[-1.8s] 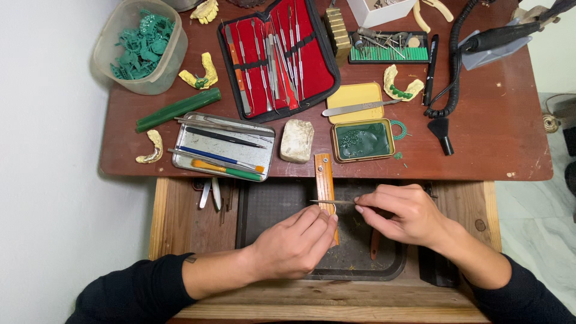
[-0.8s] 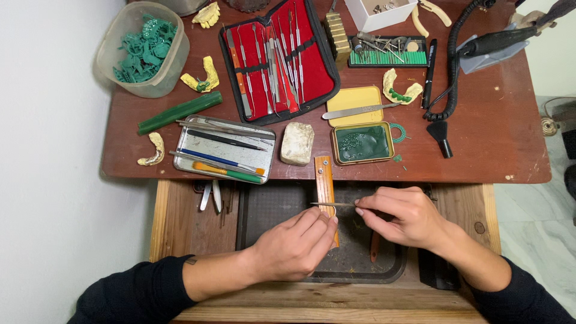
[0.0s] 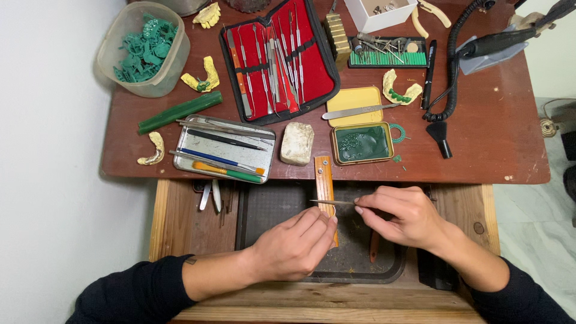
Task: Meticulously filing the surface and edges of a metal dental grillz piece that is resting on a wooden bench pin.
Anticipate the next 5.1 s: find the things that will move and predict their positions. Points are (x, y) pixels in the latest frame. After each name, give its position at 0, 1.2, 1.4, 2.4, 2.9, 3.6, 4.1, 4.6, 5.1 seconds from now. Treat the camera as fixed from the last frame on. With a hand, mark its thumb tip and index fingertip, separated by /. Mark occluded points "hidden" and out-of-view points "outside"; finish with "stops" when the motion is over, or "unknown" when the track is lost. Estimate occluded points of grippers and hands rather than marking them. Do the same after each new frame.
thin metal needle file: (343, 202) (353, 192) (364, 185) (350, 204) (345, 204) (338, 205) (345, 206) (349, 208) (350, 208)
small metal dental grillz piece: (331, 210) (326, 198) (324, 195) (326, 205) stops
left hand: (334, 242)/(335, 218) (326, 217)/(346, 209) (324, 204)/(328, 187) (321, 210)/(332, 202) (320, 212)/(333, 201) (318, 211)/(337, 196) stops
right hand: (359, 209)/(358, 204) (369, 196)/(366, 198) (380, 189)/(378, 192) (365, 204)/(363, 206) (361, 204)/(356, 206) (356, 208)/(352, 210) (361, 207)/(358, 209) (366, 208)/(363, 210) (366, 209)/(364, 212)

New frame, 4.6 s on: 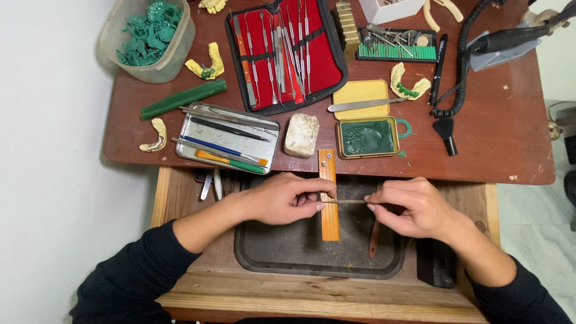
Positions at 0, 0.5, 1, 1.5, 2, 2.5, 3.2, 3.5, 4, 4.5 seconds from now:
thin metal needle file: (353, 202) (354, 202) (354, 201) (349, 200) (349, 200) (362, 191) (350, 201) (351, 206) (353, 208) (347, 205)
left hand: (319, 205)/(339, 190) (319, 206)/(339, 189) (319, 206)/(338, 190) (319, 206)/(337, 191) (322, 201)/(345, 194) (326, 198)/(334, 192) (327, 209)/(331, 194) (327, 209)/(328, 196) stops
right hand: (370, 202)/(367, 205) (370, 203)/(368, 206) (370, 202)/(367, 205) (365, 203)/(362, 205) (366, 203)/(363, 204) (377, 193)/(374, 195) (368, 205)/(365, 205) (366, 210)/(363, 212) (369, 214)/(368, 215) (364, 212)/(362, 214)

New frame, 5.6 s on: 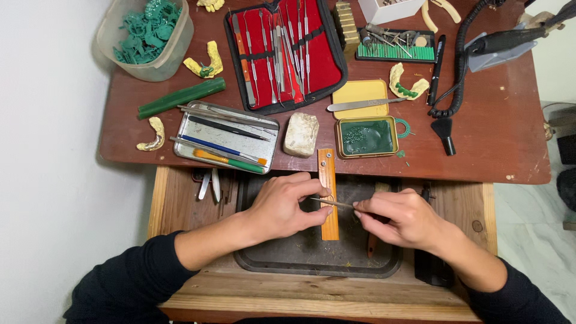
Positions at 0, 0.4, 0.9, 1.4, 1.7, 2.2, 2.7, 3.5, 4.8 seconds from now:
thin metal needle file: (343, 205) (351, 206) (346, 199) (343, 197) (346, 197) (345, 196) (346, 200) (354, 199) (344, 198)
left hand: (328, 212)/(323, 199) (327, 211)/(323, 199) (327, 211)/(324, 199) (327, 212)/(325, 199) (327, 212)/(325, 199) (327, 213)/(326, 198) (328, 212)/(325, 197) (326, 207)/(332, 195) (325, 209)/(335, 192)
right hand: (359, 212)/(357, 214) (367, 207)/(365, 209) (363, 202)/(359, 203) (360, 200)/(356, 200) (362, 198)/(357, 200) (361, 199)/(355, 199) (362, 201)/(357, 203) (370, 201)/(367, 203) (360, 201)/(354, 201)

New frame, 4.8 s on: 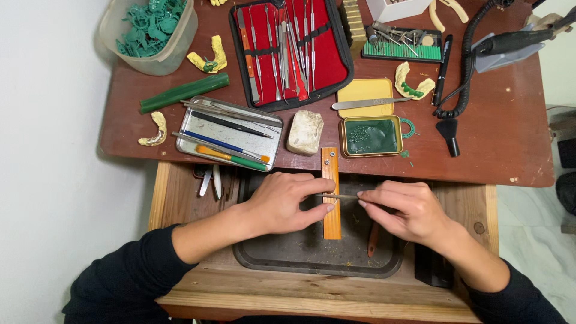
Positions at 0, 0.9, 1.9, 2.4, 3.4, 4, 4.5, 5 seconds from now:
thin metal needle file: (347, 197) (355, 199) (351, 195) (351, 195) (355, 206) (349, 204) (351, 201) (354, 197)
right hand: (364, 201)/(358, 201) (371, 203)/(368, 203) (366, 197)/(362, 199) (365, 197)/(361, 199) (369, 211)/(366, 212) (365, 210)/(362, 212) (367, 206)/(362, 206) (369, 203)/(365, 203)

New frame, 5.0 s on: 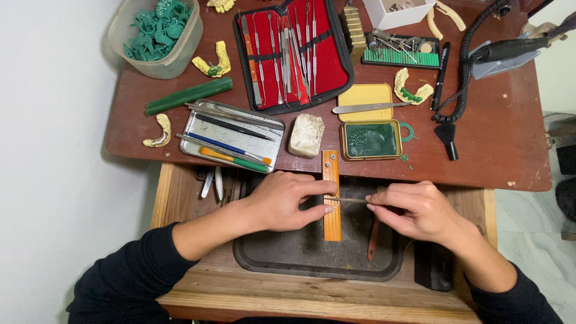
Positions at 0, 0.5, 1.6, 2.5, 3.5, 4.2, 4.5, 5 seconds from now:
thin metal needle file: (355, 200) (358, 199) (356, 199) (369, 193) (357, 209) (343, 209) (342, 210) (337, 210)
left hand: (327, 206)/(344, 189) (328, 207)/(339, 192) (328, 206)/(340, 194) (329, 204)/(336, 194) (314, 200)/(331, 202) (301, 198)/(327, 206) stops
right hand: (370, 205)/(366, 205) (375, 203)/(372, 203) (372, 203)/(368, 203) (384, 193)/(384, 198) (374, 206)/(371, 207) (360, 206)/(356, 206) (360, 205)/(356, 207) (355, 207)/(351, 207)

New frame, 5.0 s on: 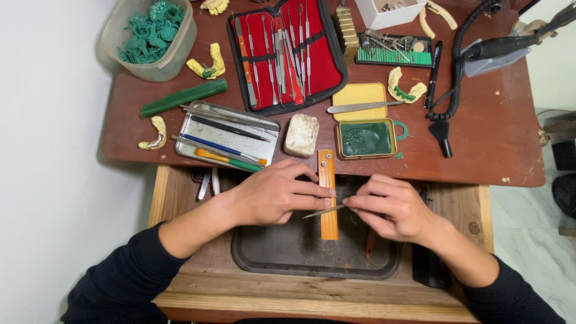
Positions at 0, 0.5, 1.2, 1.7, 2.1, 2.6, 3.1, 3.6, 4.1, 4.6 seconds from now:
thin metal needle file: (333, 209) (333, 208) (341, 208) (336, 206) (344, 207) (338, 206) (335, 208) (352, 202) (358, 192) (345, 204)
left hand: (299, 201)/(324, 207) (300, 200)/(324, 206) (300, 201)/(324, 205) (303, 200)/(324, 205) (306, 201)/(324, 205) (308, 204)/(325, 206) (307, 202)/(325, 206) (315, 207)/(325, 207) (329, 215)/(342, 173) (331, 208)/(352, 177)
right hand: (351, 205)/(347, 205) (350, 204)/(345, 205) (358, 204)/(356, 205) (354, 202)/(349, 204) (362, 200)/(358, 203) (356, 202)/(352, 204) (354, 202)/(350, 205) (369, 198)/(365, 200) (377, 190)/(376, 195) (361, 204)/(358, 204)

